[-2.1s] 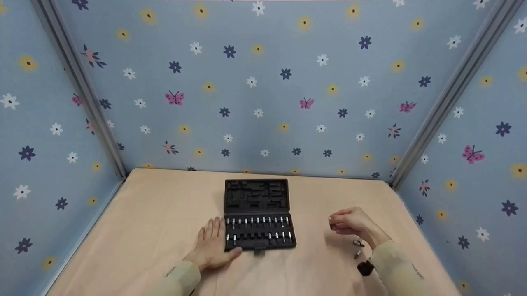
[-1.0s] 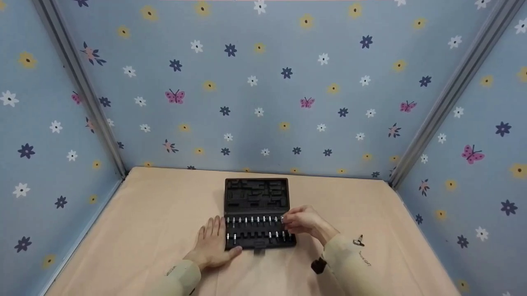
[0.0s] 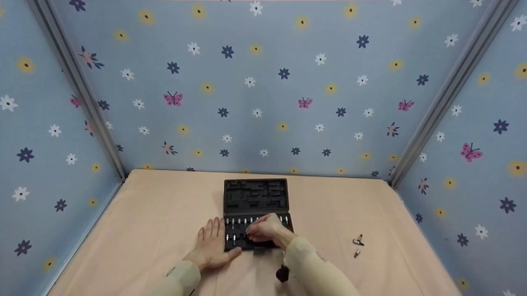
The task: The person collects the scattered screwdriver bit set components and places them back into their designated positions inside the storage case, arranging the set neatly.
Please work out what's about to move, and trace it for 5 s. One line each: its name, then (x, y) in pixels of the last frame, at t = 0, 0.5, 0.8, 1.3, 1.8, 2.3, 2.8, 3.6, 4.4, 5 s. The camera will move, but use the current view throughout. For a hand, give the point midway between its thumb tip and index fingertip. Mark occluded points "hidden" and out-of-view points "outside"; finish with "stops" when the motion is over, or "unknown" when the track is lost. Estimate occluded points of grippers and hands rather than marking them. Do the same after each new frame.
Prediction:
right hand: (241, 227) (235, 228) (235, 229) (236, 231) (238, 232) (239, 231) (242, 224) (269, 215) (311, 205) (344, 212)

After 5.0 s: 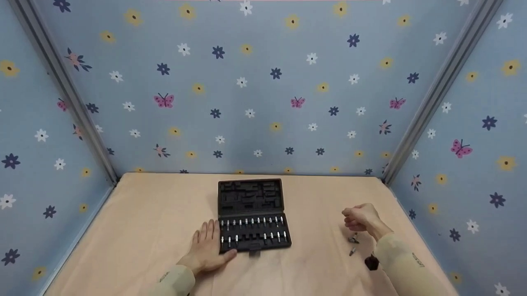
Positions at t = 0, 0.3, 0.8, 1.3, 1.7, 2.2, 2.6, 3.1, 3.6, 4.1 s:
silver socket bit: (355, 235) (355, 235) (354, 235) (354, 235) (354, 234) (353, 227) (347, 225) (338, 219) (334, 217) (323, 216)
right hand: (338, 210) (348, 216) (348, 228) (349, 234) (348, 234) (347, 227) (340, 219) (335, 214) (329, 205) (316, 210)

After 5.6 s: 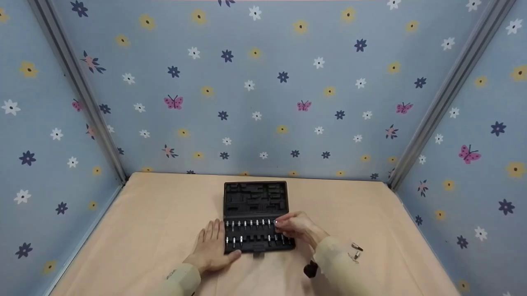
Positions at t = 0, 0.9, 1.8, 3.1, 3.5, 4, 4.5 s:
silver socket bit: (276, 223) (252, 234) (248, 238) stops
right hand: (270, 219) (246, 228) (243, 233) (268, 221) (286, 213) (311, 207) (335, 217)

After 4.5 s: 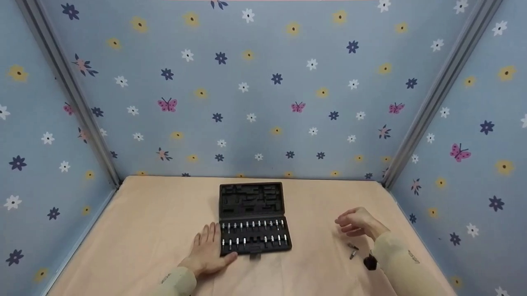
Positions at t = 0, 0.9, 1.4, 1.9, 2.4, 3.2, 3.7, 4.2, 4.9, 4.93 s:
silver socket bit: (352, 247) (352, 246) (352, 247) (348, 241) (326, 227) (280, 225) (259, 234) (251, 240) stops
right hand: (331, 217) (343, 239) (343, 241) (339, 233) (318, 220) (272, 218) (252, 229) (244, 233) stops

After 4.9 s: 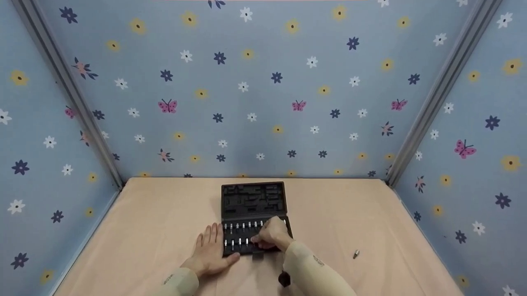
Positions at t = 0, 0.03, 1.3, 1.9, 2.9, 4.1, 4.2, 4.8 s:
silver socket bit: (356, 254) (356, 254) (356, 254) (356, 254) (356, 255) (327, 236) (321, 235) (290, 231)
right hand: (249, 235) (249, 235) (307, 212) (336, 221) (348, 248) (319, 230) (313, 227) (282, 224)

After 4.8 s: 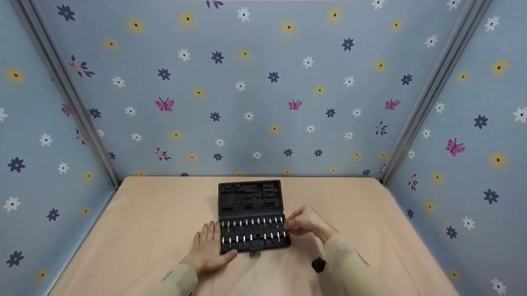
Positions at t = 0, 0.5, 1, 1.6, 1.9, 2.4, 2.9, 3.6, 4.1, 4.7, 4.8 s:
silver socket bit: (287, 228) (266, 230) (258, 237) stops
left hand: (222, 232) (222, 232) (221, 231) (221, 232) (221, 232) (218, 228) (216, 208) (218, 190) (222, 189) stops
right hand: (279, 221) (259, 225) (251, 231) (253, 232) (253, 232) (269, 220) (282, 198) (273, 189) stops

